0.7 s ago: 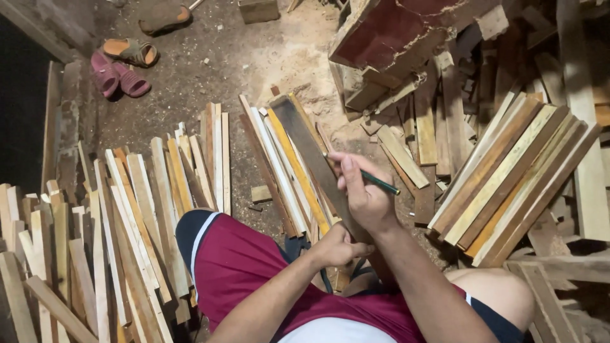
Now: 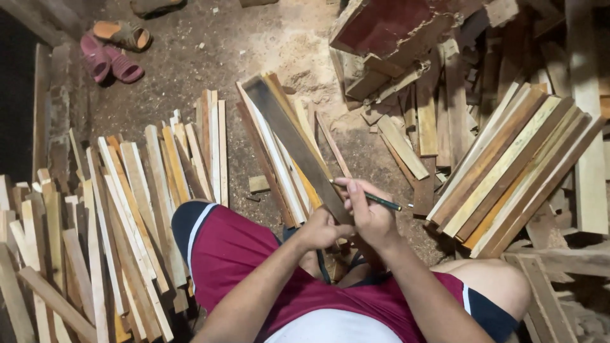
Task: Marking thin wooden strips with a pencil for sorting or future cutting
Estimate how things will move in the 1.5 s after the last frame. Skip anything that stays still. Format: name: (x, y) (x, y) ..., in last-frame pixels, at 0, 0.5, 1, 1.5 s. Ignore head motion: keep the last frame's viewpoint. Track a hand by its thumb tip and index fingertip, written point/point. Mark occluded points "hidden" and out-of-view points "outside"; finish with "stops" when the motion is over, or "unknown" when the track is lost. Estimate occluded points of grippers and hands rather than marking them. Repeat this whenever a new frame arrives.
dark wooden strip: (307, 159) (312, 163) (256, 123) (239, 125)
green pencil: (367, 195) (365, 169) (371, 199) (416, 202)
left hand: (352, 232)/(355, 229) (359, 236)/(353, 238) (344, 202)/(343, 183) (356, 246)/(357, 232)
right hand: (354, 180)/(339, 181) (346, 149)/(329, 148) (354, 189)/(343, 187) (359, 174)/(346, 171)

